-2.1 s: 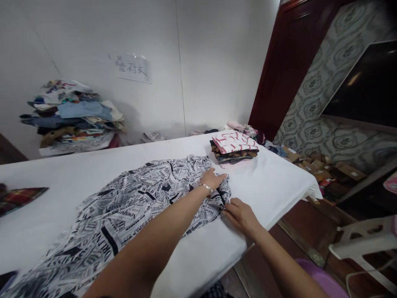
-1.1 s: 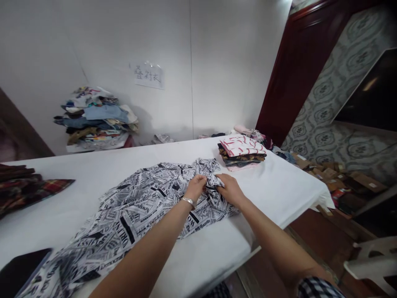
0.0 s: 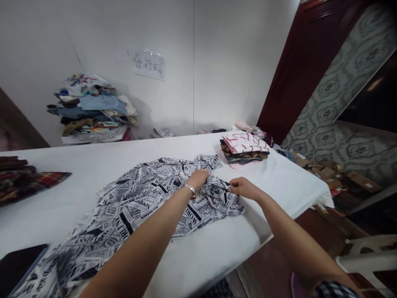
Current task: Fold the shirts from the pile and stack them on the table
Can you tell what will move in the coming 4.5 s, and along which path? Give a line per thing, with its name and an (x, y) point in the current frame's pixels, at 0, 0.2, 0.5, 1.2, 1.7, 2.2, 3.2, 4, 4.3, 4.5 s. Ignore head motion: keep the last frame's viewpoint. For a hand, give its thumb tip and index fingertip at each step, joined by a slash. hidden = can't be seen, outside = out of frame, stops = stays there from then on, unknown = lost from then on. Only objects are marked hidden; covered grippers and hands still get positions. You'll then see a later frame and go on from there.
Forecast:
black and white newspaper-print shirt: (151, 197) (150, 197) (151, 197) (156, 195) (155, 196) (155, 195) (172, 206) (175, 206) (172, 211) (170, 213)
left hand: (209, 176)/(208, 178) (209, 173)/(209, 174) (207, 172)/(208, 163) (213, 177)/(215, 164) (215, 176)/(217, 164) (216, 173)/(216, 165) (73, 276)/(70, 259) outside/(57, 282) outside outside/(13, 290)
right hand: (228, 191)/(229, 192) (235, 195)/(234, 195) (238, 195)/(236, 183) (241, 185)/(231, 184) (231, 186)/(232, 182) (244, 184)/(242, 182) (235, 197)/(232, 192) (249, 200)/(249, 199) (249, 204)/(249, 201) (242, 202)/(241, 195)

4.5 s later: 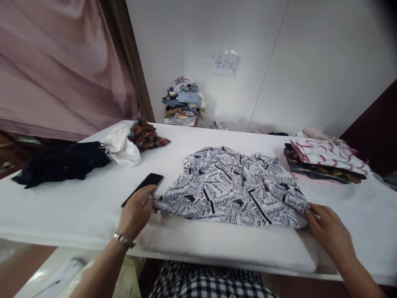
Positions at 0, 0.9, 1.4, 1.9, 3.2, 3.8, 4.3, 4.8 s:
black and white newspaper-print shirt: (231, 188) (233, 189) (233, 189) (231, 190) (229, 188) (217, 186) (213, 190) (212, 186)
left hand: (150, 198)/(157, 188) (189, 176)/(190, 178) (162, 162)/(162, 162) (165, 183)/(161, 185) (171, 189)/(172, 191) (190, 201)/(190, 190) unknown
right hand: (305, 212)/(304, 205) (253, 205)/(250, 194) (253, 205)/(251, 195) (254, 205)/(251, 195) (254, 203)/(251, 194) (257, 197)/(253, 191) (275, 161)/(277, 165) (280, 139)/(280, 140)

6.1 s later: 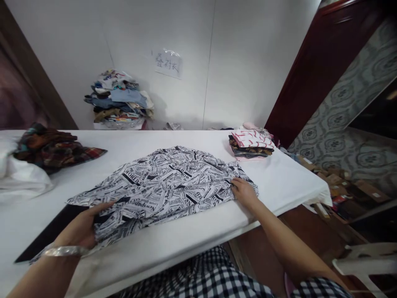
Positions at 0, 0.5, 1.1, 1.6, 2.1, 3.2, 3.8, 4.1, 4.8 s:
black and white newspaper-print shirt: (174, 186) (173, 187) (174, 188) (175, 191) (171, 193) (173, 192) (178, 196) (177, 195) (172, 187)
right hand: (233, 187)/(230, 181) (235, 188)/(229, 181) (241, 193)/(233, 190) (213, 197)/(209, 187) (191, 157)/(189, 157) unknown

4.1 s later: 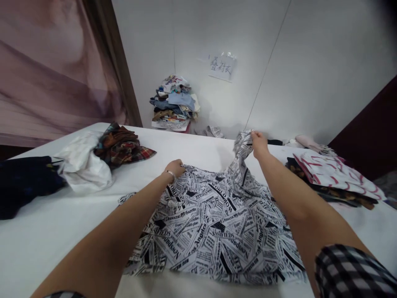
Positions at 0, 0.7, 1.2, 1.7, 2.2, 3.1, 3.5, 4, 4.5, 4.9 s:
black and white newspaper-print shirt: (214, 223) (219, 234) (227, 243) (219, 237) (213, 233) (228, 235) (223, 230) (223, 228) (214, 227) (219, 231)
left hand: (183, 169)/(183, 168) (175, 183)/(180, 183) (158, 220)/(170, 218) (185, 201)/(192, 199) (188, 219)/(184, 213) (176, 228)/(170, 228) (163, 196)/(151, 205) (182, 200)/(181, 195) (176, 189)/(177, 178) (181, 219)/(174, 220)
right hand: (248, 133)/(246, 138) (350, 172)/(350, 173) (384, 267)/(374, 257) unknown

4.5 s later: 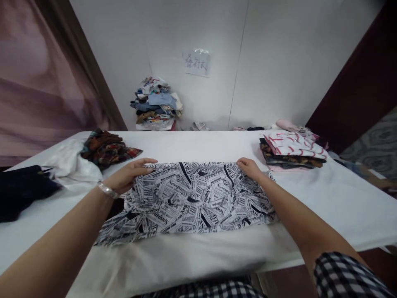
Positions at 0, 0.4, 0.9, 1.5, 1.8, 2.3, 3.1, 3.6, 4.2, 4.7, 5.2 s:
black and white newspaper-print shirt: (195, 199) (201, 201) (206, 204) (198, 203) (194, 202) (198, 199) (211, 196) (231, 196) (234, 195) (240, 196) (252, 195)
left hand: (157, 171)/(159, 165) (165, 194)/(161, 197) (162, 202)/(160, 204) (145, 187)/(136, 180) (148, 189)/(145, 181) (151, 188)/(148, 185) (168, 185)/(169, 182) (166, 192)/(163, 188) (162, 195)/(161, 192) (165, 207)/(156, 206) unknown
right hand: (239, 164)/(237, 166) (238, 166)/(237, 169) (239, 169)/(239, 171) (237, 168)/(235, 167) (230, 177)/(227, 171) (264, 183)/(265, 177) (280, 175)/(281, 171) (208, 200)/(204, 186) (203, 206)/(200, 194) (204, 206)/(201, 195) (215, 184)/(211, 179)

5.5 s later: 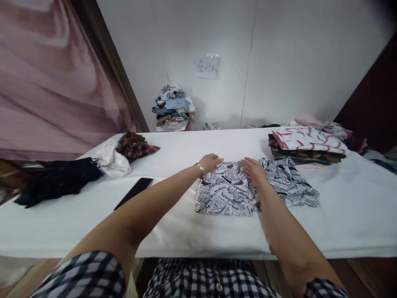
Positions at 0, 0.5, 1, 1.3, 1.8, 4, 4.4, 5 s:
black and white newspaper-print shirt: (251, 187) (249, 187) (224, 190) (224, 188) (219, 188) (229, 147) (214, 189) (216, 190)
left hand: (224, 161)/(218, 160) (206, 176)/(202, 174) (180, 184)/(176, 183) (180, 183)/(176, 183) (182, 176)/(182, 173) (215, 136)/(212, 125) (189, 205)/(195, 184) (194, 175)/(190, 174)
right hand: (243, 160)/(242, 158) (236, 165)/(235, 163) (223, 174)/(220, 171) (198, 202)/(200, 187) (196, 189)/(198, 180) (250, 159)/(252, 152) (243, 205)/(237, 202) (235, 180)/(239, 172)

